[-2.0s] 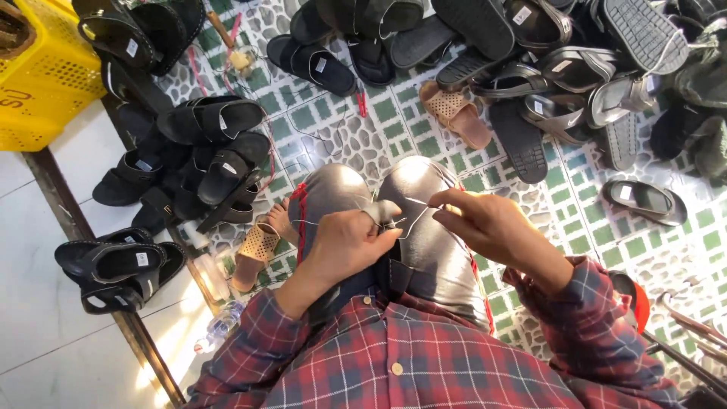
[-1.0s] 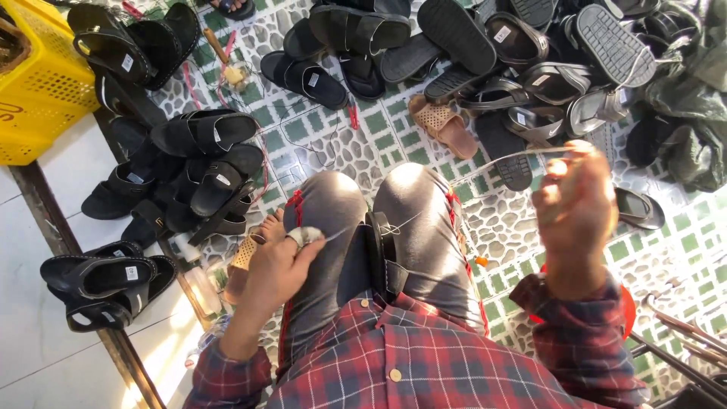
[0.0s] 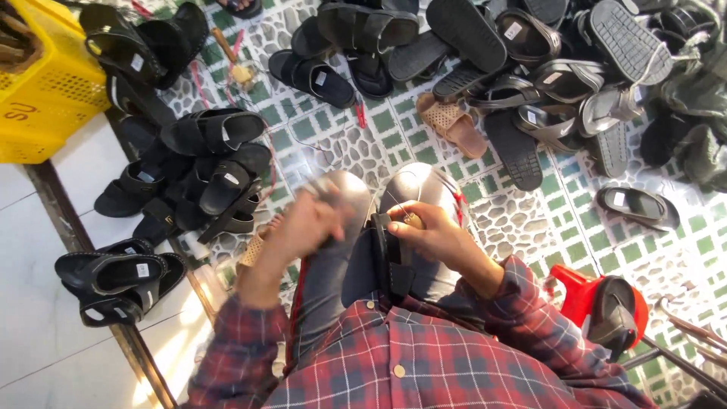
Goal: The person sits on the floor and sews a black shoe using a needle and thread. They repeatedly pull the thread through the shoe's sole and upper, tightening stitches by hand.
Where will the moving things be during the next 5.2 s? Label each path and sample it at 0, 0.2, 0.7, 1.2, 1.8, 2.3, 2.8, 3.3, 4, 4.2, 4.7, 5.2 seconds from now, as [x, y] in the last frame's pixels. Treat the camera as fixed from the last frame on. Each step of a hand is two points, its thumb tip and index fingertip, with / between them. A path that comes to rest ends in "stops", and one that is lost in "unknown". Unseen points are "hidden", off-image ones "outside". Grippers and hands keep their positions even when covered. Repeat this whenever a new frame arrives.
black flip-flop sandal: [389, 256] [371, 244] [384, 249] [382, 241] [382, 241] [370, 239] [373, 237] [373, 234] [367, 239] [365, 240] [357, 246] [362, 248]
wooden-handled sewing awl: [410, 220] [406, 227] [416, 265] [475, 279] [429, 265] [392, 254] [389, 254] [390, 251] [384, 256] [381, 257] [373, 260] hidden
white sewing thread: [369, 225] [366, 250] [386, 254] [396, 257] [393, 255] [369, 248] [369, 248] [374, 242] [365, 251] [367, 251] [366, 265] [362, 259]
left hand: [345, 211]/[333, 201] [394, 267]/[354, 223] [392, 258]/[380, 219] [355, 270]/[346, 256] [348, 250]/[327, 208] [389, 266]/[375, 208] [386, 264]/[377, 211] [395, 256]/[378, 208] [386, 267]/[367, 221] [387, 269]/[367, 225] [362, 280]/[351, 279] [362, 263]/[357, 259]
right hand: [389, 226]/[388, 217] [386, 236]/[379, 217] [397, 278]/[394, 232] [468, 302]/[458, 280] [455, 277]/[440, 261] [409, 267]/[385, 250] [412, 267]/[383, 249] [403, 257]/[389, 249] [410, 261]/[382, 250] [405, 263]/[377, 258] [393, 260]/[376, 259] [402, 263]/[379, 262]

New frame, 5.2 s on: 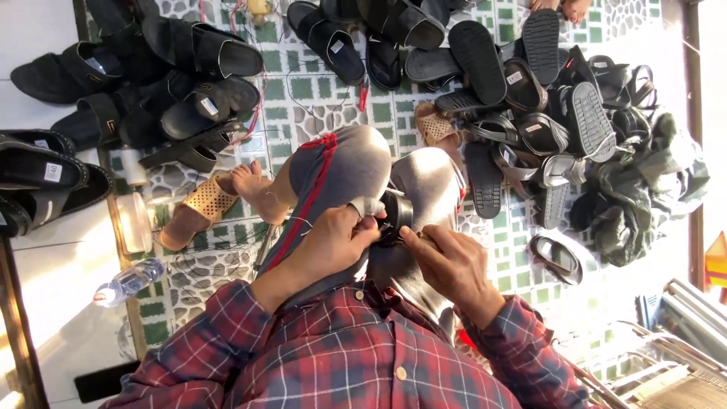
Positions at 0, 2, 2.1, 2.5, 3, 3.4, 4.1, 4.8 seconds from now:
wooden-handled sewing awl: hidden hidden hidden [423, 255] [415, 247] [405, 237] [402, 237] [411, 252]
white sewing thread: [384, 228] [408, 239] [407, 239] [394, 210] [363, 212] [384, 224] [384, 224] [375, 250]
left hand: [383, 233]/[378, 228] [348, 239]/[332, 246] [360, 234]/[363, 233] [394, 92]/[391, 114] [349, 138]/[327, 134] [391, 254]/[393, 200] [393, 254]/[393, 202] [364, 265]/[348, 260]
right hand: [421, 242]/[403, 234] [590, 242]/[575, 230] [466, 250]/[453, 218] [404, 260]/[401, 251] [428, 256]/[407, 231] [424, 248]/[398, 229] [421, 246]/[393, 230] [411, 263]/[393, 250]

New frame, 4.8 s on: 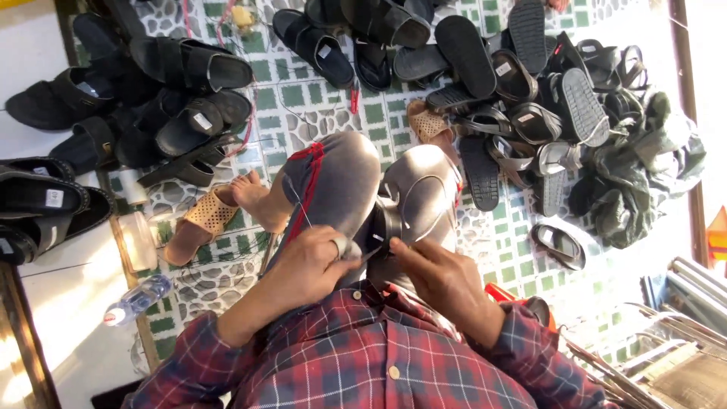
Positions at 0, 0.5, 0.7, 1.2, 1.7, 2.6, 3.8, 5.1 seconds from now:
black flip-flop sandal: [386, 225] [391, 232] [391, 234] [393, 227] [393, 227] [393, 227] [388, 228] [380, 249]
wooden-handled sewing awl: [410, 248] [417, 257] [416, 263] [414, 278] [423, 263] [616, 231] [399, 249] hidden
white sewing thread: [374, 249] [380, 246] [381, 250] [393, 253] [405, 252] [400, 248] [362, 231] [369, 263]
left hand: [365, 265]/[348, 261] [376, 249]/[370, 248] [376, 254]/[367, 252] [365, 213]/[337, 228] [383, 262]/[358, 269] [344, 252]/[318, 261] [367, 233]/[361, 188] [366, 269]/[358, 268]
right hand: [411, 259]/[392, 247] [416, 259]/[399, 250] [424, 262]/[399, 251] [432, 291]/[413, 273] [422, 275]/[412, 259] [638, 208]/[633, 191] [418, 259]/[393, 240] [395, 282]/[377, 266]

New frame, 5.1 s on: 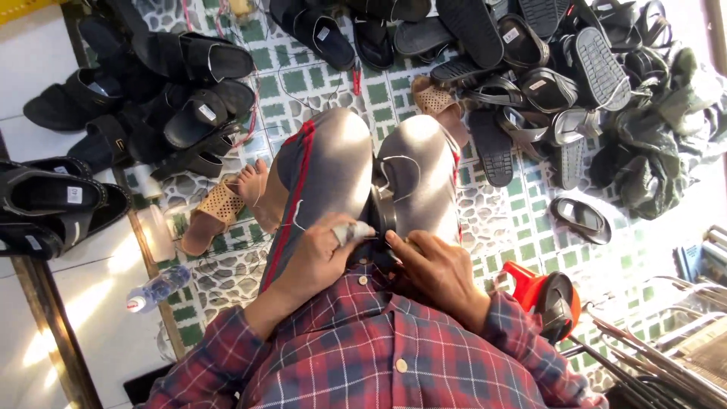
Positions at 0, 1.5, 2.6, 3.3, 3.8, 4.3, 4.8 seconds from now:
black flip-flop sandal: [383, 216] [394, 209] [394, 209] [391, 209] [384, 214] [385, 204] [389, 199]
wooden-handled sewing awl: hidden [399, 246] [414, 241] hidden hidden hidden [410, 253]
white sewing thread: [376, 236] [381, 247] [368, 189] [376, 231] [376, 231] [373, 247] [385, 247]
left hand: [373, 241]/[365, 241] [367, 262]/[346, 265] [348, 66]/[353, 90] [391, 257]/[381, 206] [393, 253]/[376, 217] [371, 266]/[374, 264] [373, 252]/[354, 255]
right hand: [403, 253]/[384, 237] [413, 256]/[398, 245] [399, 256]/[403, 255] [423, 245]/[397, 229] [401, 249]/[384, 236] [400, 269]/[386, 250] [442, 264]/[415, 249]

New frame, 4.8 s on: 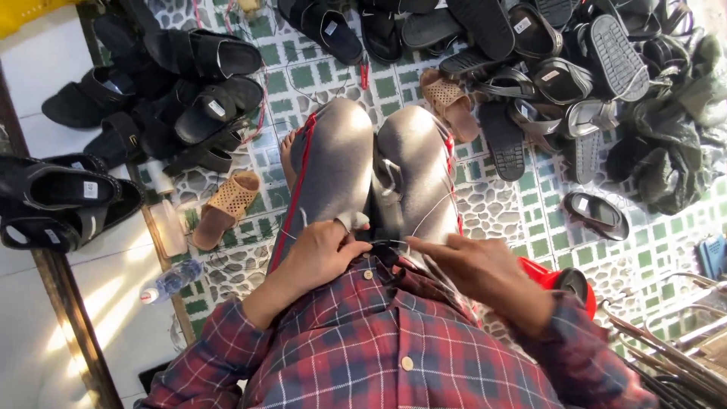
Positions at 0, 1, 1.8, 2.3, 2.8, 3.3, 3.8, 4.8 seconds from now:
black flip-flop sandal: [387, 199] [387, 199] [387, 199] [387, 199] [387, 199] [390, 183] [389, 182] [396, 178]
wooden-handled sewing awl: [409, 247] [392, 242] [409, 252] [408, 237] [397, 232] [388, 234] hidden hidden
white sewing thread: [384, 241] [383, 240] [371, 239] [338, 196] [370, 227] [368, 235] [368, 235] [381, 240]
left hand: [372, 246]/[353, 250] [362, 257]/[337, 264] [342, 238]/[353, 233] [298, 93]/[302, 112] [375, 253]/[366, 193] [381, 257]/[374, 204] [392, 249]/[380, 202] [379, 256]/[375, 253]
right hand: [441, 258]/[414, 243] [408, 254]/[392, 239] [399, 265]/[398, 249] [389, 246]/[389, 233] [417, 242]/[392, 225] [414, 244]/[385, 230] [406, 241]/[387, 227] [411, 252]/[391, 232]

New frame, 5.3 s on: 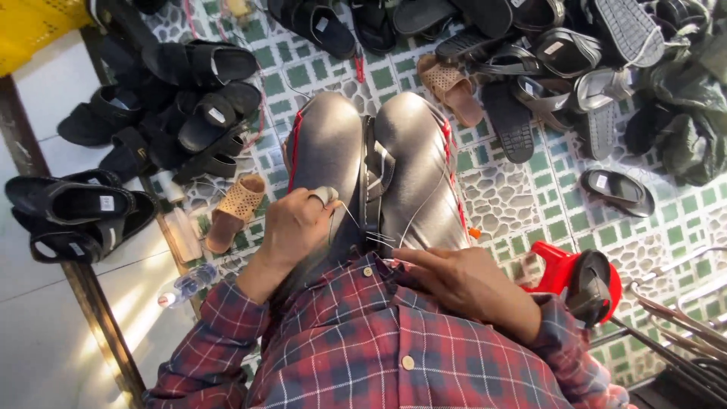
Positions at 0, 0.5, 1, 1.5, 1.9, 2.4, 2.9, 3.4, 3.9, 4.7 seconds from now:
wooden-handled sewing awl: [398, 250] [407, 240] [387, 240] [432, 235] [419, 256] [396, 239] [392, 240] hidden hidden [404, 252]
white sewing thread: [366, 229] [390, 236] [372, 233] [366, 238] [362, 218] [343, 218] [370, 235] stops
left hand: [336, 205]/[317, 219] [375, 246]/[349, 254] [366, 255]/[343, 263] [340, 261]/[342, 261] [340, 141]/[338, 165] [322, 175]/[300, 140] [390, 260]/[374, 202] [385, 258]/[368, 215] [368, 248]/[369, 245] [348, 215]/[323, 231]
right hand: [418, 271]/[394, 252] [416, 251]/[401, 236] [402, 256]/[389, 247] [420, 244]/[413, 210] [405, 274]/[405, 271] [417, 248]/[392, 228] [412, 252]/[388, 232] [402, 250]/[385, 238] [403, 252]/[383, 237] [425, 265]/[403, 251]

